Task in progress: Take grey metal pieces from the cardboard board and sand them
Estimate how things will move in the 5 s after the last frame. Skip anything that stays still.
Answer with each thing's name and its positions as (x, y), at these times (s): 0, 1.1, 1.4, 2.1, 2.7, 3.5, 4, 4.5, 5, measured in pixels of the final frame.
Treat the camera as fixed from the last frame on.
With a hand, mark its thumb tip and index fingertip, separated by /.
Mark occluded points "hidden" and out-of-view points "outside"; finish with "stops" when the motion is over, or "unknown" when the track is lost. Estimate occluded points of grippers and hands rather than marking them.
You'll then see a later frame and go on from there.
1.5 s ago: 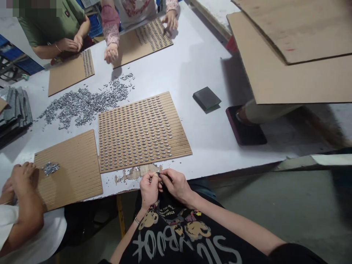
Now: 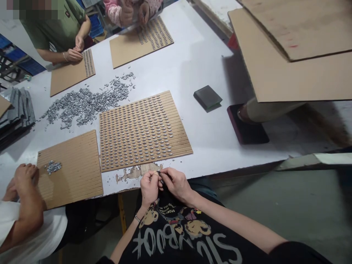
dark sanding block: (207, 97) (207, 97) (207, 97) (207, 97) (207, 97) (207, 97) (207, 97) (207, 97) (200, 95)
small knife with pale handle: (159, 172) (160, 172) (160, 172) (160, 172) (161, 172) (161, 173) (161, 173) (208, 139) (222, 152)
small grey metal piece: (157, 172) (157, 173) (157, 173) (158, 173) (158, 173) (158, 173) (158, 173) (154, 171) (150, 174)
left hand: (158, 172)/(159, 178) (158, 174)/(159, 178) (158, 173)/(159, 178) (158, 174)/(159, 179) (157, 173)/(159, 179) (158, 173)/(159, 177) (158, 173)/(159, 177) (156, 171)/(156, 177) (151, 174)/(150, 178)
right hand: (164, 174)/(160, 174) (163, 174)/(160, 173) (163, 173)/(160, 173) (164, 174)/(160, 173) (164, 173)/(161, 173) (165, 173)/(161, 174) (164, 174)/(161, 175) (212, 141)/(207, 140) (194, 101)/(205, 90)

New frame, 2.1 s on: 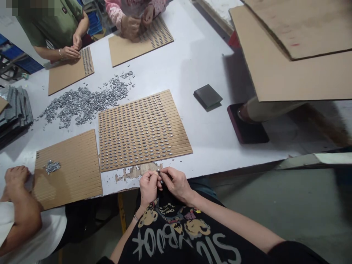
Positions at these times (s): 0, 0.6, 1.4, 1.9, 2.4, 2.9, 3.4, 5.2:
dark sanding block: (207, 96) (207, 96) (207, 96) (207, 96) (207, 96) (200, 94) (131, 172) (168, 162)
small knife with pale handle: (159, 172) (160, 171) (161, 172) (161, 172) (208, 138) (222, 152) stops
small grey metal piece: (157, 172) (158, 172) (158, 173) (158, 172) (154, 171) (149, 174) (136, 180) (136, 171)
left hand: (157, 174)/(159, 178) (157, 173)/(158, 179) (158, 173)/(159, 177) (158, 173)/(159, 177) (156, 170)/(155, 177) (150, 173)/(150, 178) (140, 179)/(141, 181) (136, 173)/(138, 173)
right hand: (164, 173)/(160, 173) (164, 172)/(161, 172) (164, 173)/(161, 174) (164, 174)/(161, 175) (212, 141)/(207, 139) (195, 100)/(205, 89) (137, 177)/(130, 164) (175, 163)/(171, 148)

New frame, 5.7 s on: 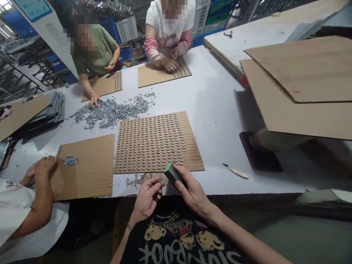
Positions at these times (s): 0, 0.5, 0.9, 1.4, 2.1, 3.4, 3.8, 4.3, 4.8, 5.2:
dark sanding block: (174, 176) (171, 177) (170, 173) (185, 176) (169, 177) (175, 182) (176, 178) (171, 183) (171, 183) (171, 178)
small grey metal piece: (161, 181) (166, 185) (167, 186) (162, 186) (165, 187) (167, 186) (167, 185) (165, 186) (165, 186) (168, 185)
left hand: (162, 183)/(160, 180) (169, 186)/(167, 188) (170, 187)/(168, 189) (164, 187)/(163, 188) (169, 191)/(168, 190) (168, 187)/(165, 187) (167, 186)/(165, 184) (166, 186)/(162, 186) (167, 185)/(162, 187) (169, 185)/(164, 187)
right hand: (177, 181)/(173, 166) (173, 183)/(170, 169) (170, 181)/(167, 167) (182, 186)/(178, 171) (172, 188)/(167, 173) (178, 188)/(173, 175) (178, 184)/(173, 172) (174, 185)/(168, 173) stops

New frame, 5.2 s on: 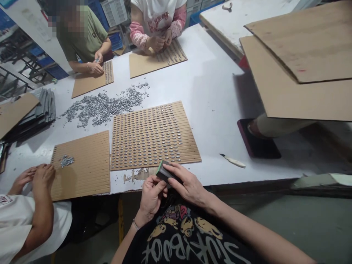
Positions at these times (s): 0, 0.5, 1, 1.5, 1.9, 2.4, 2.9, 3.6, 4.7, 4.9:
dark sanding block: (167, 173) (217, 135) (223, 133) stops
small grey metal piece: (164, 181) (157, 177) (167, 170) (166, 168) (164, 170) (163, 169) (163, 170) (167, 174) (156, 176) (157, 182)
left hand: (164, 181)/(160, 183) (158, 176)/(154, 175) (167, 171)/(165, 170) (166, 168)/(165, 166) (163, 170)/(164, 169) (162, 169)/(164, 169) (162, 171)/(165, 171) (168, 175)/(170, 175) (147, 169)/(160, 165) (149, 172)/(159, 165)
right hand: (172, 180)/(165, 168) (212, 141)/(215, 130) (195, 151)/(194, 147) (182, 150)/(183, 155) (182, 144)/(182, 149) (183, 144)/(186, 146) (182, 150)/(184, 153) (173, 146)/(175, 132) (161, 177)/(159, 179) (162, 179)/(161, 182)

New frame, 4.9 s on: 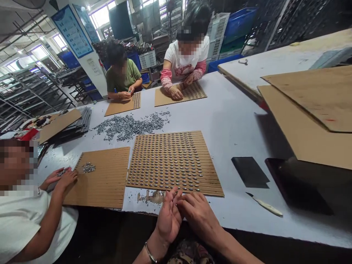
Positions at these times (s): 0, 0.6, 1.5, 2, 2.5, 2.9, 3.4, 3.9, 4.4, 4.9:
small knife with pale handle: (266, 205) (266, 205) (266, 205) (266, 205) (238, 195) (187, 204) (185, 206) stops
small grey metal piece: (175, 205) (179, 202) (182, 206) (179, 204) (180, 208) (183, 206) stops
left hand: (167, 191)/(178, 187) (177, 202)/(178, 204) (179, 205)/(180, 212) (182, 203)/(180, 210) (182, 208)/(181, 215) stops
right hand: (180, 203)/(179, 207) (182, 201)/(181, 201) (184, 202)/(186, 208) (228, 192)/(222, 190) (236, 198)/(236, 199) (189, 206)/(186, 205) (188, 207)/(183, 206) stops

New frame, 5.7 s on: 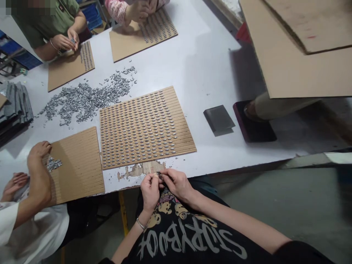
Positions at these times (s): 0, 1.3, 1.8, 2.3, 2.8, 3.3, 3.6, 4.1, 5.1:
dark sanding block: (219, 119) (219, 119) (219, 119) (219, 119) (219, 119) (219, 119) (219, 119) (211, 115) (129, 180)
small knife with pale handle: (161, 174) (161, 173) (159, 174) (159, 174) (159, 174) (206, 149) (213, 153) (225, 161) (225, 161)
small grey metal piece: (157, 174) (157, 174) (157, 174) (156, 174) (155, 174) (156, 174) (156, 174) (145, 180) (131, 186)
left hand: (158, 174)/(159, 179) (158, 174)/(159, 179) (157, 174)/(159, 179) (156, 174)/(158, 179) (156, 174)/(158, 179) (155, 173)/(157, 178) (156, 173)/(158, 178) (146, 179)/(149, 186) (130, 186)/(133, 188)
right hand: (164, 176)/(159, 175) (164, 175)/(159, 175) (164, 176)/(159, 175) (164, 176)/(159, 174) (164, 176)/(159, 174) (207, 155)/(202, 150) (217, 138)/(215, 130) (207, 122)/(214, 111) (141, 188)/(129, 174)

